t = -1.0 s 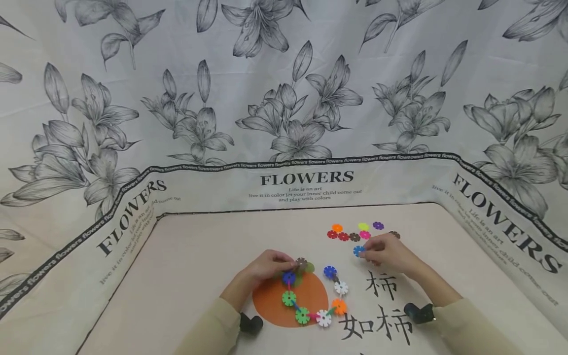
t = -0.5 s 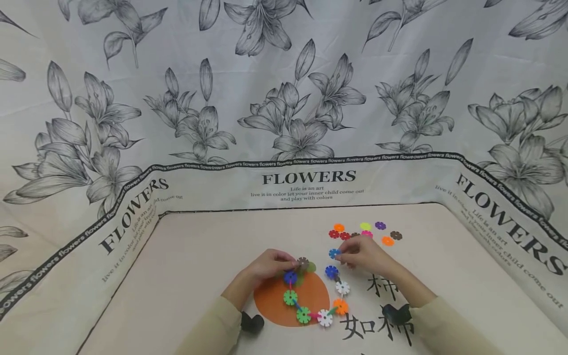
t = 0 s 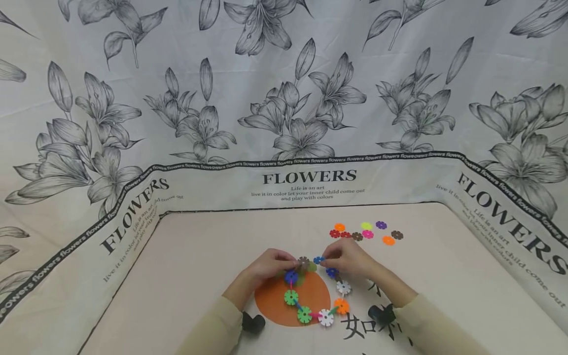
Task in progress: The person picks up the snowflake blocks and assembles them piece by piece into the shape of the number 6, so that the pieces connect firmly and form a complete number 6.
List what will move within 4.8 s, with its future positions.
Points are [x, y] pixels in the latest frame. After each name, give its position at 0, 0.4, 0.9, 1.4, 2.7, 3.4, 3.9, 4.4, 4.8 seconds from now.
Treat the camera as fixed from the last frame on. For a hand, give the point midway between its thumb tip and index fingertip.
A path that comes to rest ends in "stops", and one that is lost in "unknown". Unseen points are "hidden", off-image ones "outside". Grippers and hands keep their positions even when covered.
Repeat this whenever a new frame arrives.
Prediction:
light blue snowflake block: [319, 260] [314, 263] [311, 264] [308, 264] [311, 267] stops
right hand: [329, 263] [325, 264] [322, 266] [320, 266] [374, 245] [349, 263] [336, 270] [332, 271] [330, 270]

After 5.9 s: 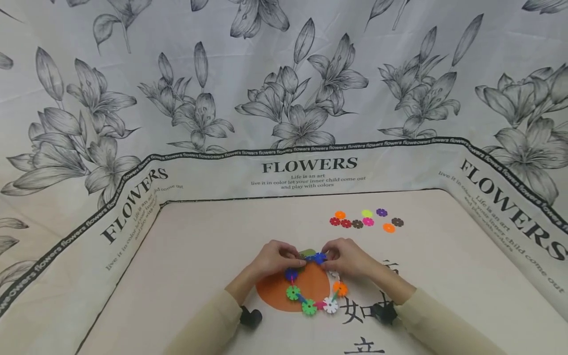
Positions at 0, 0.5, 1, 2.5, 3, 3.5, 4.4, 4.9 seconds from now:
left hand: [312, 259] [314, 261] [314, 262] [315, 262] [316, 263] [316, 264] [312, 259] [295, 259]
right hand: [329, 260] [328, 261] [327, 261] [330, 262] [328, 263] [326, 264] [328, 262] [341, 253]

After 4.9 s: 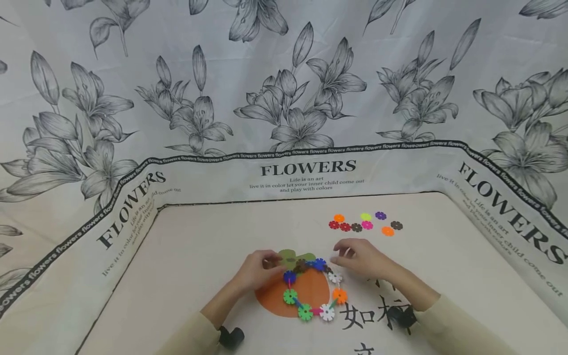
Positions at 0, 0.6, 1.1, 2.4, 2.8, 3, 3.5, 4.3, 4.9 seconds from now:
brown snowflake block: [396, 226] [396, 226] [397, 226] [347, 231] [324, 240] [309, 247] [298, 252] [294, 256] [294, 257]
left hand: [294, 263] [294, 274] [296, 276] [301, 271] [300, 267] stops
right hand: [341, 256] [396, 225] [408, 224] [357, 228] [333, 237] [319, 243] [305, 246] [301, 252] [303, 261]

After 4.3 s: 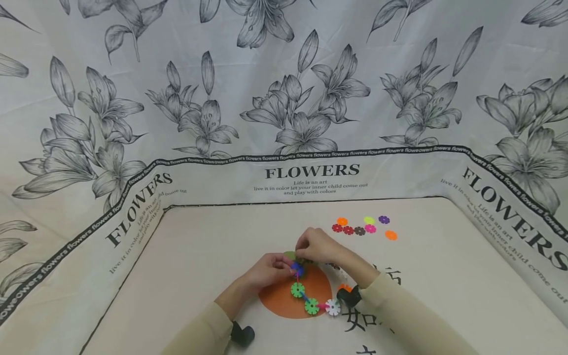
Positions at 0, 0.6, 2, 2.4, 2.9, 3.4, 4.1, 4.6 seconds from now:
orange snowflake block: [390, 235] [390, 235] [390, 235] [390, 235] [391, 235] [391, 235] [389, 235] [361, 233]
right hand: [304, 253] [306, 263] [307, 264] [338, 245] [389, 228] [402, 233] [399, 234] [368, 230]

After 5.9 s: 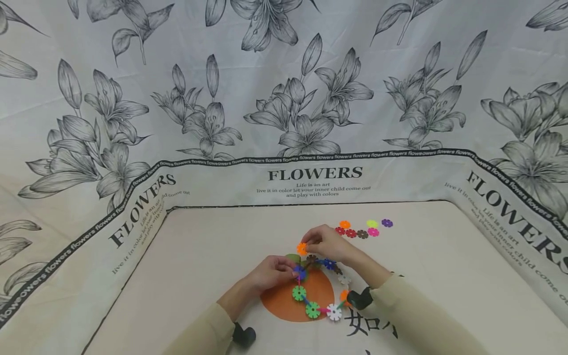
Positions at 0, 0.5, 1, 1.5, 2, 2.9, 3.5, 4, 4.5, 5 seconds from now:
right hand: [313, 245] [309, 247] [310, 252] [311, 260] [309, 267] stops

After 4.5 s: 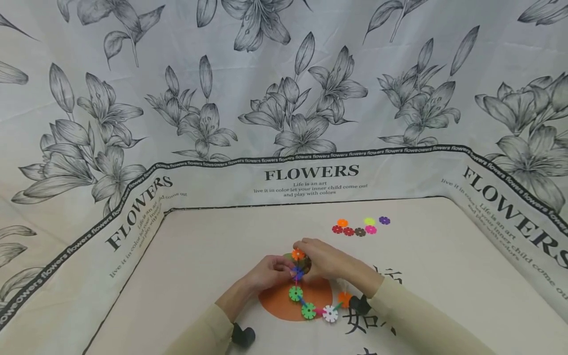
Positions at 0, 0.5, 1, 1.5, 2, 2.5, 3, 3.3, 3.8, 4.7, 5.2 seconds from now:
purple snowflake block: [383, 220] [383, 220] [383, 220] [383, 220] [383, 220] [383, 220] [383, 220] [383, 221] [385, 220] [351, 232] [324, 237]
left hand: [304, 271] [303, 271] [303, 271] [303, 272] [304, 258] stops
right hand: [305, 263] [304, 264] [306, 268] [305, 267] [305, 263] [332, 238] [389, 215] [397, 218] [395, 221] [359, 229] [334, 235]

